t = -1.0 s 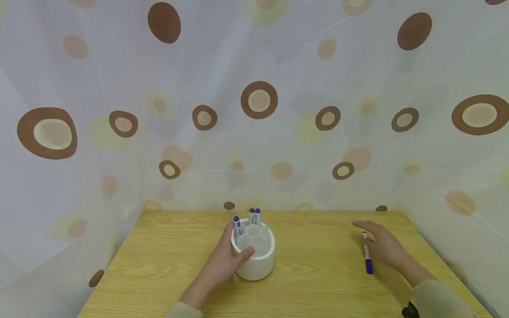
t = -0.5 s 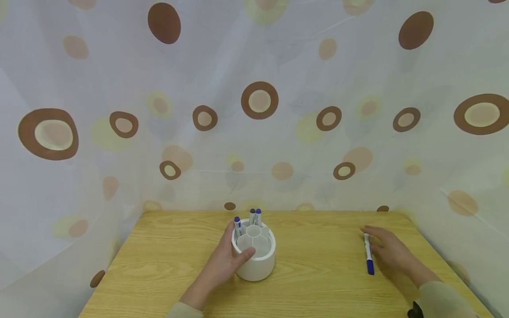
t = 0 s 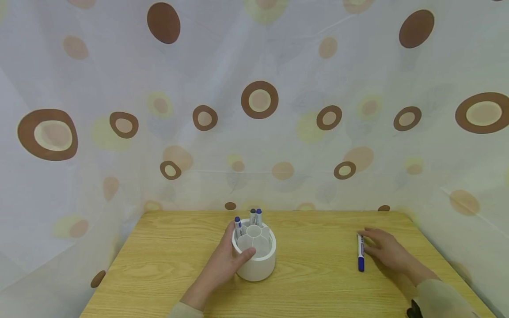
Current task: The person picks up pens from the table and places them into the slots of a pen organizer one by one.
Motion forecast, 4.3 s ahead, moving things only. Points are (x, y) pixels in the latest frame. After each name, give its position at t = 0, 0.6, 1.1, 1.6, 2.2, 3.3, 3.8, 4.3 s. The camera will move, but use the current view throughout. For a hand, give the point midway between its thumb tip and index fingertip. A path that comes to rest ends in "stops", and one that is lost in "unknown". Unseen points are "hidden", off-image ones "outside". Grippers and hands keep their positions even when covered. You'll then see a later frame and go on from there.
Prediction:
white marker with blue cap: (360, 252) (353, 245) (357, 245) (346, 233) (332, 224) (298, 218) (285, 223) (279, 228)
right hand: (361, 237) (363, 240) (372, 241) (362, 230) (347, 216) (315, 206) (301, 209) (291, 211)

